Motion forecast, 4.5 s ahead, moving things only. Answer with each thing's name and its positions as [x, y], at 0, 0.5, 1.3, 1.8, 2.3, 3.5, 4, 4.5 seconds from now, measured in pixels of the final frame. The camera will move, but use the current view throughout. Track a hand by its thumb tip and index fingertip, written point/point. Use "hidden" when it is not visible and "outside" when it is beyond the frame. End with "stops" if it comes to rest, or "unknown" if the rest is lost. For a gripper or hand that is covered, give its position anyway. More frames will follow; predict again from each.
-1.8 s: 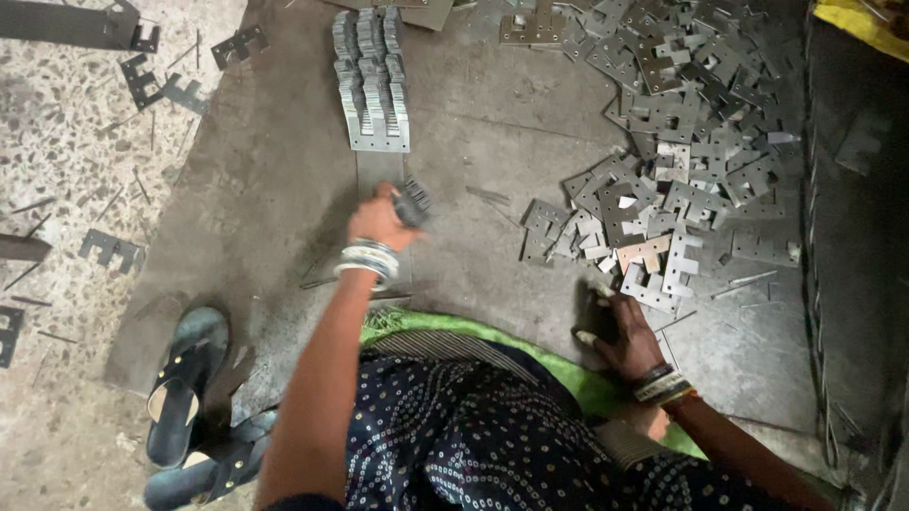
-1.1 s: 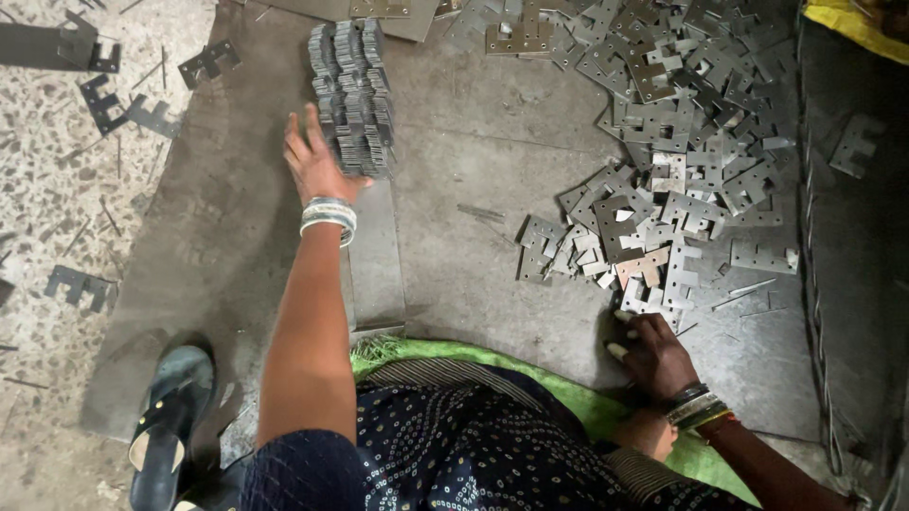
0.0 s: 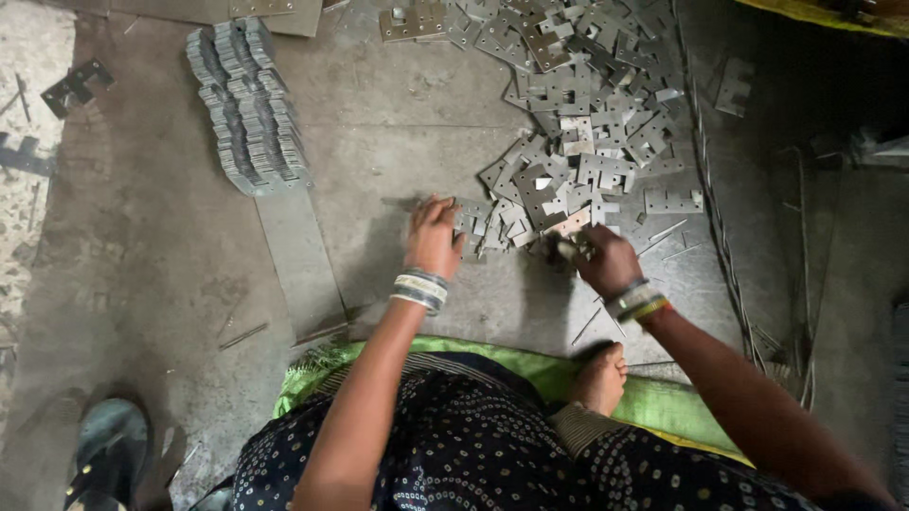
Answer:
bunch of E-shaped metal plates: hidden hidden hidden [454, 259] [461, 275] [464, 288] [488, 280] [476, 279]
left hand: [458, 237]/[452, 207] [454, 245]/[453, 234] [457, 272]/[429, 250] [450, 259]/[450, 257] [469, 271]/[469, 258] [460, 267]/[465, 254] [459, 249]/[484, 246] [464, 259]/[474, 239]
right hand: [570, 252]/[576, 242] [541, 238]/[554, 203] [655, 186]/[646, 160] [610, 232]/[593, 204] [604, 224]/[597, 198] [576, 198]/[590, 165] [602, 256]/[609, 224] [649, 245]/[649, 222]

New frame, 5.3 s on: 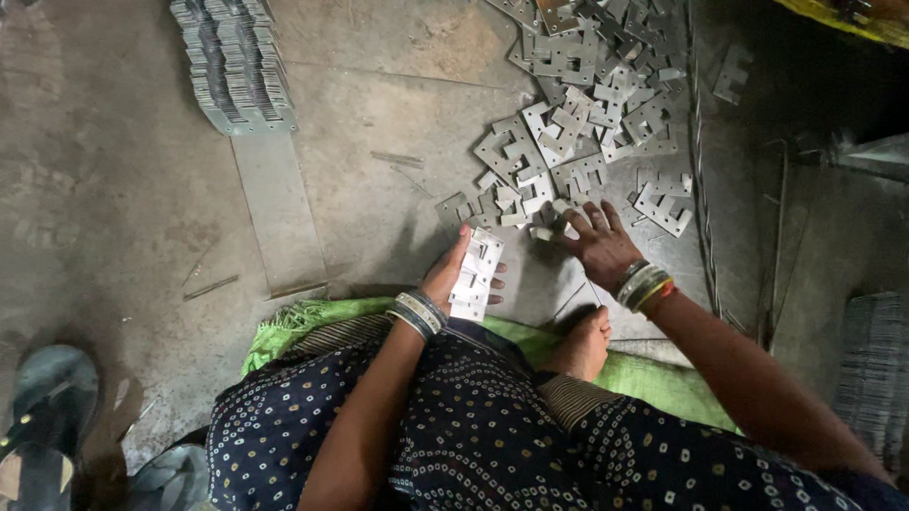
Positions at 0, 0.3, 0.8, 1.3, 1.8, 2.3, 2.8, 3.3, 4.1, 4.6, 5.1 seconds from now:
bunch of E-shaped metal plates: [476, 274] [474, 271] [476, 264] [459, 270] [460, 260] [449, 257] [445, 257] [449, 264] [447, 264] [451, 272] [453, 271]
left hand: [461, 227]/[501, 250] [455, 229]/[492, 236] [450, 221]/[491, 228] [452, 239]/[470, 235] [446, 229]/[472, 231] [448, 238]/[454, 228] [431, 229]/[454, 228] [433, 227]/[458, 228] [412, 224]/[456, 230] [431, 227]/[463, 223] [443, 234]/[473, 241]
right hand: [583, 247]/[552, 234] [579, 236]/[562, 231] [591, 289]/[571, 280] [599, 190]/[587, 160] [536, 177]/[545, 166] [522, 198]/[537, 162] [511, 190]/[514, 175] [559, 221]/[560, 202] [530, 202]/[523, 180] [581, 206]/[567, 174] [532, 199]/[542, 174]

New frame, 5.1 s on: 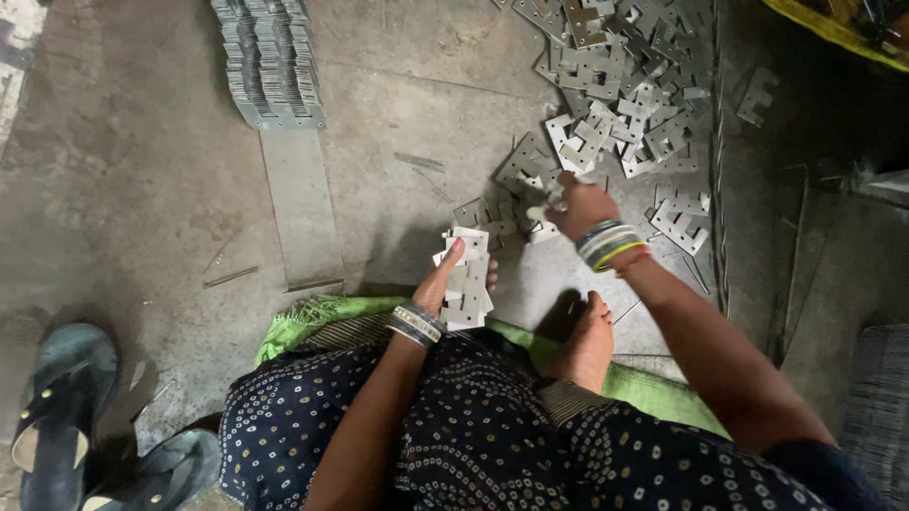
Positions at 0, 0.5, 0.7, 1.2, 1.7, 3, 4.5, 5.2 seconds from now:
left hand: [459, 241]/[486, 250] [469, 245]/[477, 243] [464, 240]/[475, 244] [463, 240]/[477, 244] [434, 230]/[483, 245] [438, 226]/[480, 238] [437, 236]/[469, 250] [415, 229]/[465, 243]
right hand: [548, 212]/[559, 188] [559, 240]/[561, 230] [564, 235]/[565, 227] [550, 238]/[574, 202] [542, 242]/[560, 211] [580, 237]/[579, 224] [569, 227]/[559, 210] [573, 232]/[563, 197]

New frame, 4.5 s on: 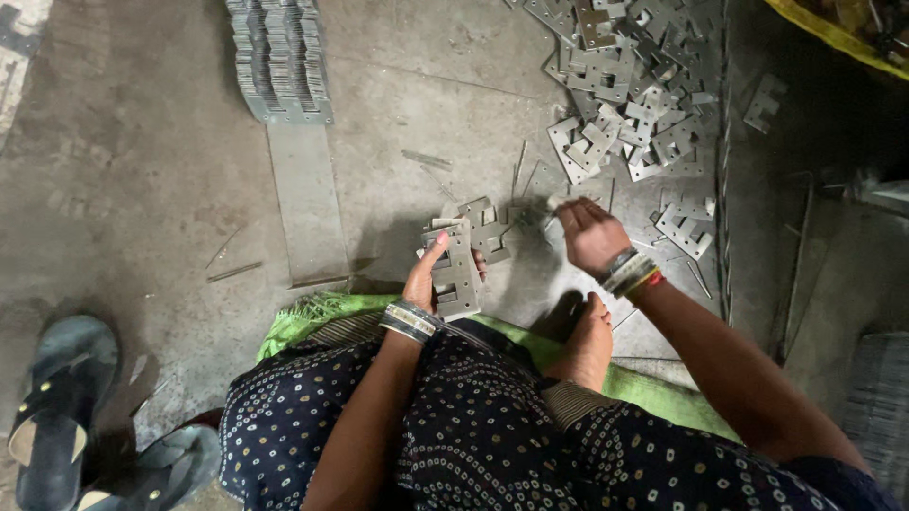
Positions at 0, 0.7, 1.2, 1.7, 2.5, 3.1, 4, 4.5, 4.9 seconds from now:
bunch of E-shaped metal plates: [453, 268] [453, 272] [457, 266] [450, 265] [458, 261] [428, 275] [437, 274] [433, 276] [443, 273]
left hand: [440, 234]/[471, 249] [418, 227]/[468, 242] [438, 234]/[468, 235] [406, 224]/[457, 216] [452, 244]/[468, 232] [436, 267]/[447, 263] [444, 265]/[444, 235] [438, 263]/[444, 239] [422, 250]/[452, 252]
right hand: [571, 228]/[561, 211] [574, 234]/[565, 198] [552, 247]/[554, 220] [565, 258]/[564, 225] [586, 223]/[578, 195] [455, 198]/[446, 177] [518, 250]/[529, 229] [563, 217]/[572, 201] [511, 248]/[488, 236]

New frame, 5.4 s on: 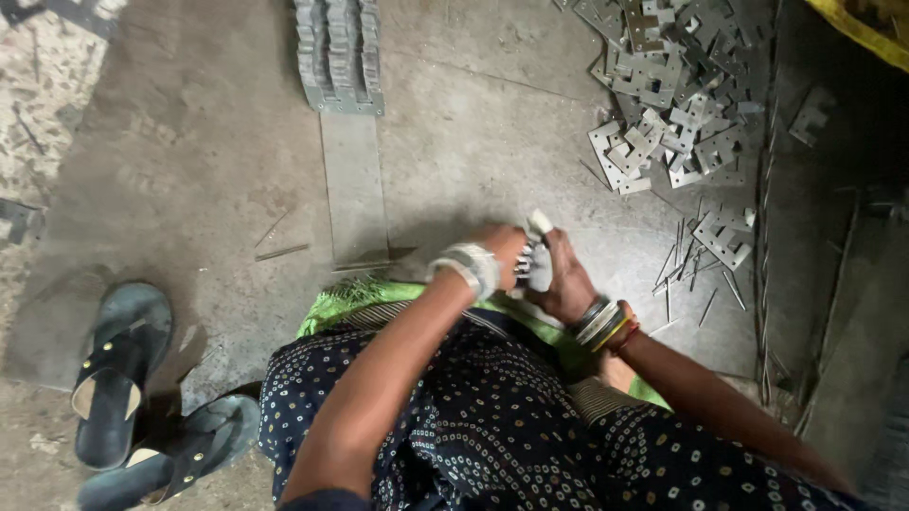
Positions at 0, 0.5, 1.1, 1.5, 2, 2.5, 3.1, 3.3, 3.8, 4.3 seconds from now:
bunch of E-shaped metal plates: [530, 265] [505, 265] [520, 270] [526, 256] [538, 258] [529, 237] [354, 166] [344, 122] [344, 103] [344, 103]
left hand: [511, 276]/[511, 252] [500, 253]/[484, 227] [478, 218]/[483, 192] [484, 213]/[497, 191] [542, 274]/[527, 220] [524, 264]/[511, 236] [348, 196]/[343, 132] [343, 155]/[311, 55] [469, 257]/[435, 200] [473, 254]/[460, 218]
right hand: [520, 288]/[540, 220] [520, 282]/[529, 237] [524, 290]/[552, 224] [527, 283]/[563, 215] [539, 285]/[565, 227] [636, 263]/[649, 253] [635, 259]/[647, 251] [640, 258]/[647, 246] [674, 169]/[693, 152] [682, 137]/[689, 134]

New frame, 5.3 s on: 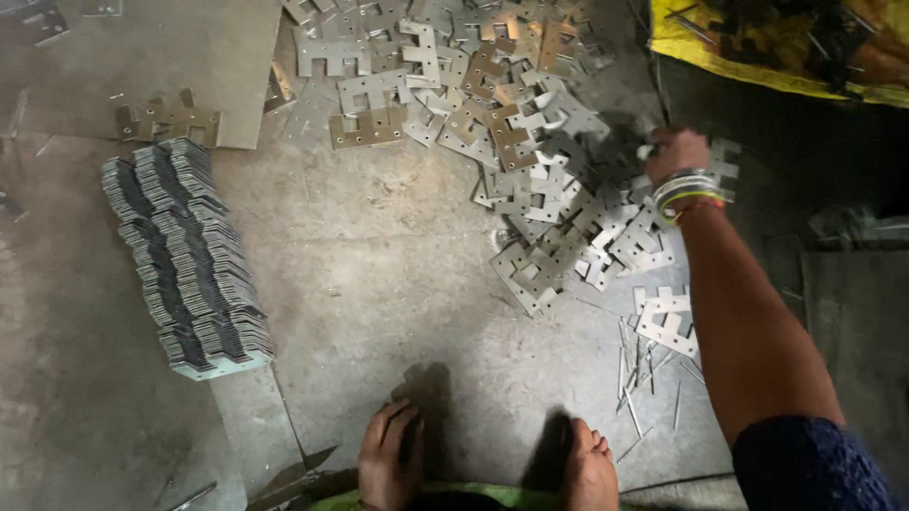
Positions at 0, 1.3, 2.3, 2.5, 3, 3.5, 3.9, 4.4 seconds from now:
silver E-shaped metal plate: hidden [472, 484] [475, 481] [474, 466] [458, 446] [454, 466] [499, 455] [500, 452]
left hand: [418, 423]/[412, 408] [406, 461]/[399, 450] [442, 442]/[444, 434] [436, 430]/[436, 428] [406, 439]/[406, 434] [409, 448]/[411, 439] [417, 424]/[410, 411] [412, 414]/[404, 408]
right hand: [649, 155]/[652, 141] [590, 322]/[590, 302] [514, 437]/[492, 419] [515, 423]/[500, 399] [514, 405]/[501, 381] [510, 427]/[494, 399] [538, 418]/[535, 410] [527, 418]/[523, 407]

